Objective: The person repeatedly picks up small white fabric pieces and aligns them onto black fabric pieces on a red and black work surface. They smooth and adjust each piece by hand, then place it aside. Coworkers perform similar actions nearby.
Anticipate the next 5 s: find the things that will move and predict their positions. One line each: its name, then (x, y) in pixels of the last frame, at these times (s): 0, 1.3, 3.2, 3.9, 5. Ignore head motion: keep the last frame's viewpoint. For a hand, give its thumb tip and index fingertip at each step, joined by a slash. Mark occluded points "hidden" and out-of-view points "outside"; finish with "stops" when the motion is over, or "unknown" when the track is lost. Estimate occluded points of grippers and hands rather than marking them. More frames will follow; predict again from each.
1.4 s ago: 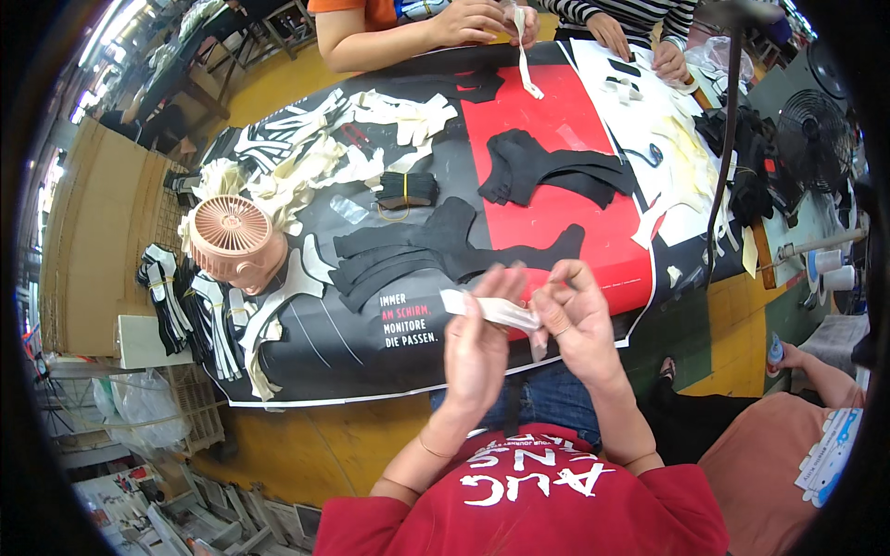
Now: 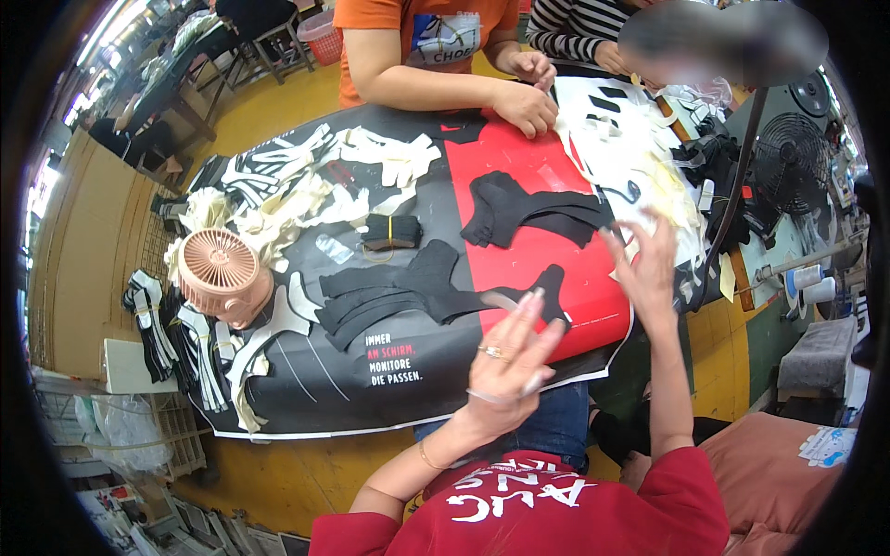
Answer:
white Y-shaped fabric piece: (503, 398) (606, 313) (609, 325) (649, 350) (534, 305)
black Y-shaped fabric piece: (528, 297) (521, 294) (387, 372) stops
black Y-shaped fabric piece: (528, 204) (528, 204) (532, 203) (655, 298) (511, 299)
left hand: (553, 364)/(560, 321) (477, 327)/(489, 297) (510, 211)/(506, 189) (611, 295)/(640, 275) (506, 365)/(503, 339)
right hand: (612, 232)/(624, 230) (611, 309)/(602, 320) (619, 315)/(616, 318) (665, 332)/(660, 328) (530, 292)/(526, 279)

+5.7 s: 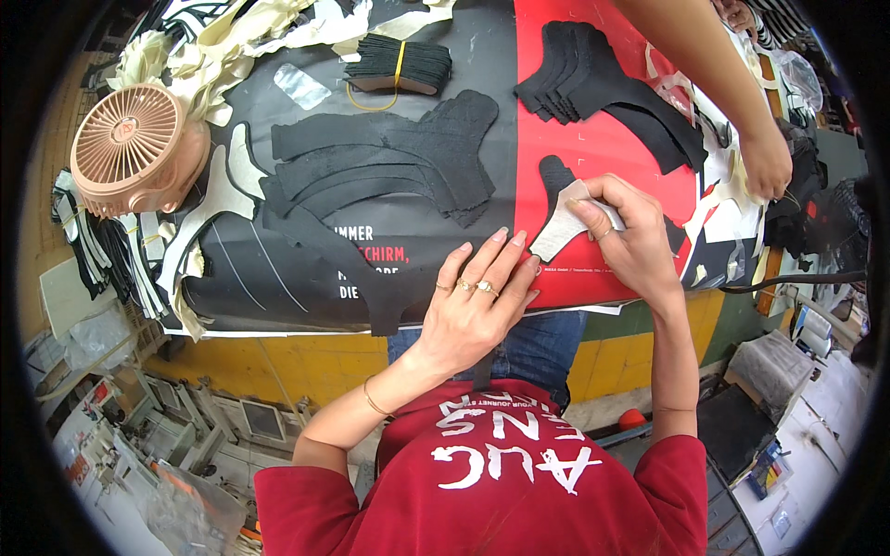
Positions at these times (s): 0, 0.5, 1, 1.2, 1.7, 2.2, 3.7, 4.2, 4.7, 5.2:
white Y-shaped fabric piece: (567, 222) (567, 222) (568, 210) (569, 209) (568, 204) (566, 203) (564, 203) (575, 211) (574, 217) (542, 217)
black Y-shaped fabric piece: (559, 188) (559, 185) (573, 227) stops
left hand: (523, 291)/(527, 264) (522, 288)/(536, 254) (523, 289)/(533, 252) (523, 290)/(533, 253) (543, 259)/(553, 204) (541, 255)/(548, 194) (549, 254)/(540, 172) (546, 252)/(563, 193) (532, 252)/(567, 201) (563, 303)/(576, 259)
right hand: (575, 203)/(575, 195) (573, 208)/(576, 196) (563, 205)/(580, 171) (563, 207)/(584, 164) (564, 205)/(580, 165) (563, 207)/(573, 173) (564, 205)/(576, 186) (604, 209)/(623, 207) (601, 220)/(622, 220) (571, 206)/(596, 210)

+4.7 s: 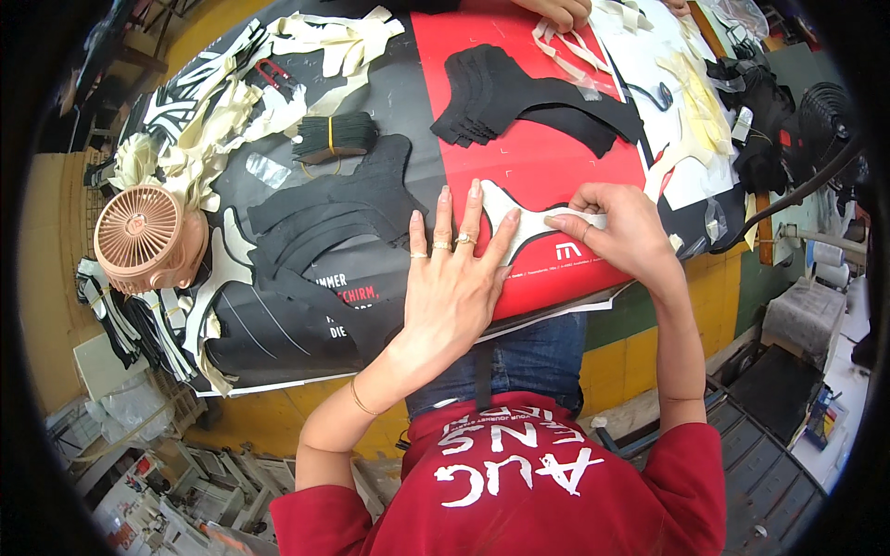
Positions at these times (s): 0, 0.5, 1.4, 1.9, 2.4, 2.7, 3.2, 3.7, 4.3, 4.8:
white Y-shaped fabric piece: (526, 225) (499, 233) (389, 222) (557, 329) (582, 341) (570, 325) (585, 308) (568, 269) (539, 255) (535, 254)
left hand: (497, 267)/(513, 212) (545, 308)/(542, 264) (552, 321)/(535, 260) (537, 342)/(544, 307) (562, 341)/(568, 321) (557, 344)/(560, 301) (546, 329)/(546, 285) (518, 309)/(506, 265) (400, 258)/(362, 221) (262, 149)/(222, 157)
right hand: (549, 221)/(577, 215) (517, 215)/(548, 213) (445, 214)/(468, 224) (598, 336)/(582, 336) (571, 402)/(569, 315) (566, 328)/(554, 320) (555, 326)/(552, 314) (554, 278)/(551, 266) (527, 261)/(532, 256) (526, 258)/(532, 253)

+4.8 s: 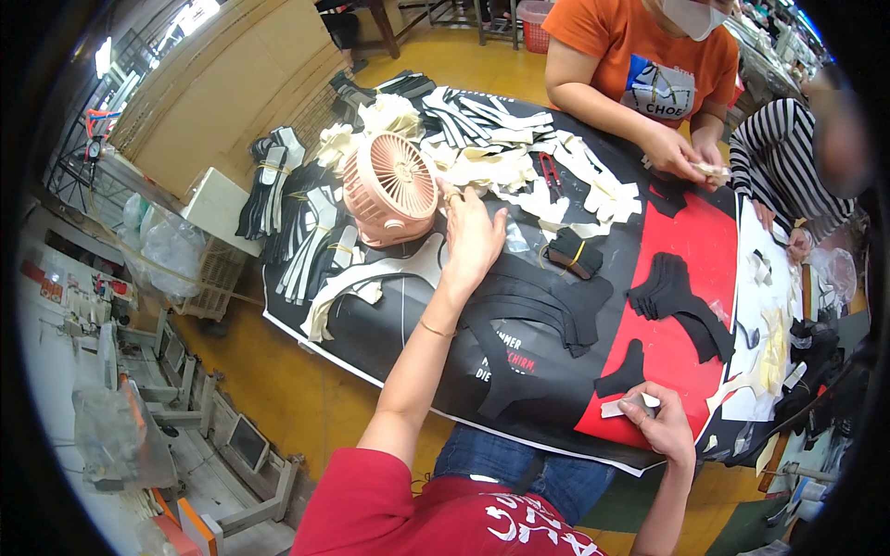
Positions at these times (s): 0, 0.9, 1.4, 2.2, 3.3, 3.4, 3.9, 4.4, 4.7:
left hand: (503, 211)/(466, 187) outside outside (627, 276)/(628, 229) (664, 239)/(655, 217) stops

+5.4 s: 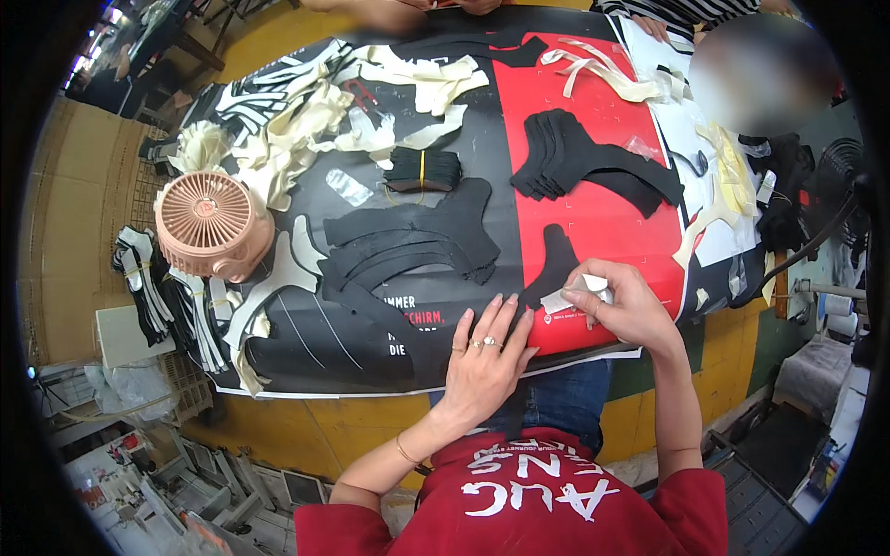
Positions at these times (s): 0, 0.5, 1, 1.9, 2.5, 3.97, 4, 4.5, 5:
white Y-shaped fabric piece: (574, 292) (584, 302) (566, 290) (560, 284) (560, 281) (556, 269) (552, 269) (568, 261) (548, 247)
right hand: (567, 294)/(571, 296) (577, 303)/(583, 298) (561, 293)/(565, 287) (553, 285)/(562, 281) (557, 279)/(567, 271) (560, 268)/(579, 246) (561, 270)/(582, 253) (624, 313)/(635, 279) (770, 216)/(796, 214)

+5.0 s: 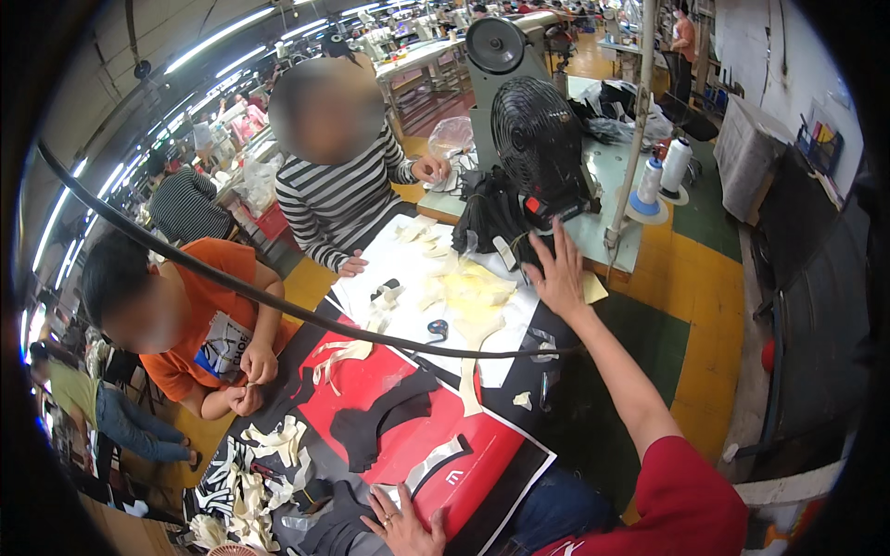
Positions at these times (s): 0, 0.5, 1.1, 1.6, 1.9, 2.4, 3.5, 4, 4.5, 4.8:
white Y-shaped fabric piece: (423, 470) (419, 473) (415, 484) (417, 487) (419, 483) (424, 475) (437, 480) (441, 477) (438, 481) (443, 474)
left hand: (437, 510)/(394, 486) (426, 515)/(390, 495) (432, 519)/(392, 498) (435, 519)/(395, 499) (440, 516)/(400, 495) (462, 497)/(412, 478) (499, 500)/(452, 477) stops
right hand: (528, 261)/(537, 227) (527, 271)/(534, 244) (563, 252)/(560, 239) (565, 249)/(562, 236) (564, 248)/(563, 235) (586, 237)/(589, 216) (440, 465)/(431, 457) (445, 464)/(434, 455) (439, 478)/(432, 476) (438, 469)/(440, 455)

